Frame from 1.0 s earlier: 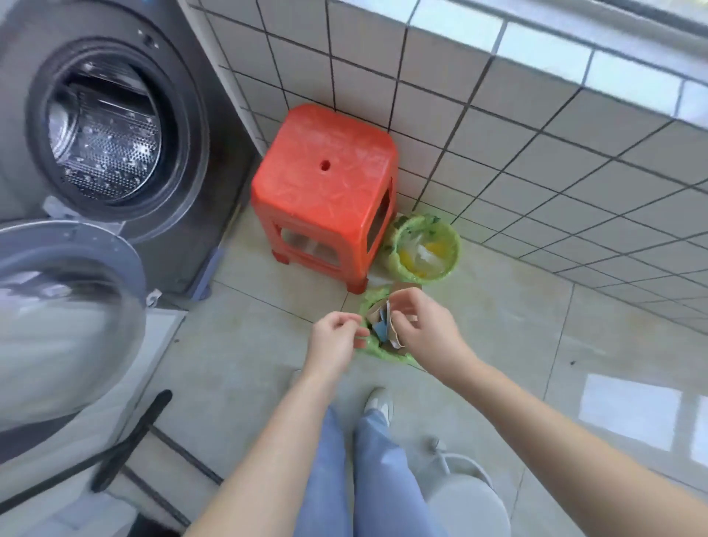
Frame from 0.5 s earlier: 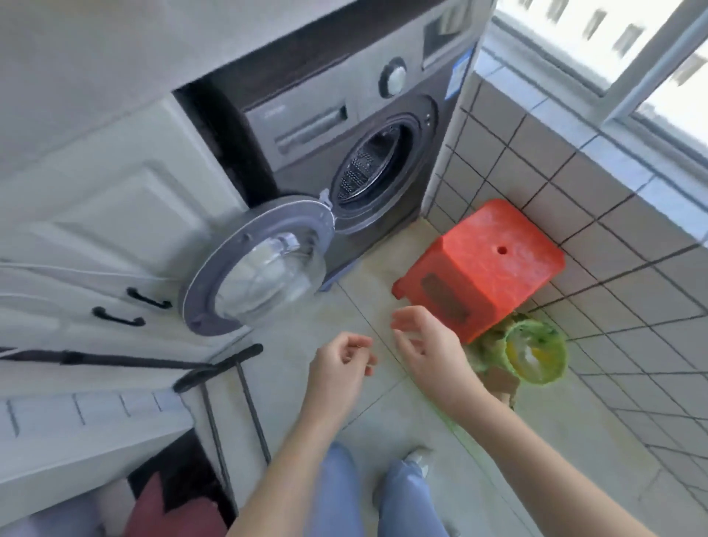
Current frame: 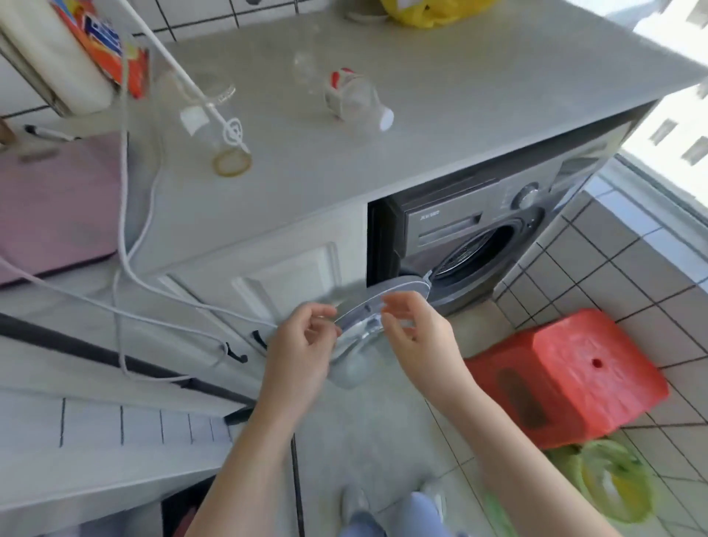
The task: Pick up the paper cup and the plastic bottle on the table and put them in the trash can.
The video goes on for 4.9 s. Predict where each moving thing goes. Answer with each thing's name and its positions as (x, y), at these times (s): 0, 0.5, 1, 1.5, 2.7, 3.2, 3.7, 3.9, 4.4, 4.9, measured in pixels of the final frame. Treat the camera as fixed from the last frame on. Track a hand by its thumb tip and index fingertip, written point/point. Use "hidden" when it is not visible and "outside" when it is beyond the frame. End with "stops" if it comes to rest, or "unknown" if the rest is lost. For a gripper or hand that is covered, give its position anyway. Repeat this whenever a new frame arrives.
clear plastic cup with straw: (210, 122) (210, 122) (210, 122) (201, 104) (359, 114) (599, 295) outside outside outside (634, 483)
clear plastic bottle with red label: (343, 92) (343, 92) (325, 73) (327, 82) (465, 177) (666, 373) outside outside outside (651, 532)
left hand: (328, 323)/(341, 313) (265, 169)/(259, 151) (239, 129)/(166, 121) (251, 111)/(168, 85) (401, 152)/(351, 84) (637, 362)/(601, 264) outside outside outside (654, 500)/(638, 452)
right hand: (387, 314)/(381, 297) (354, 145)/(347, 134) (336, 81)/(334, 61) (323, 86)/(341, 57) (457, 179)/(492, 144) (667, 393)/outside outside outside outside (680, 528)/outside

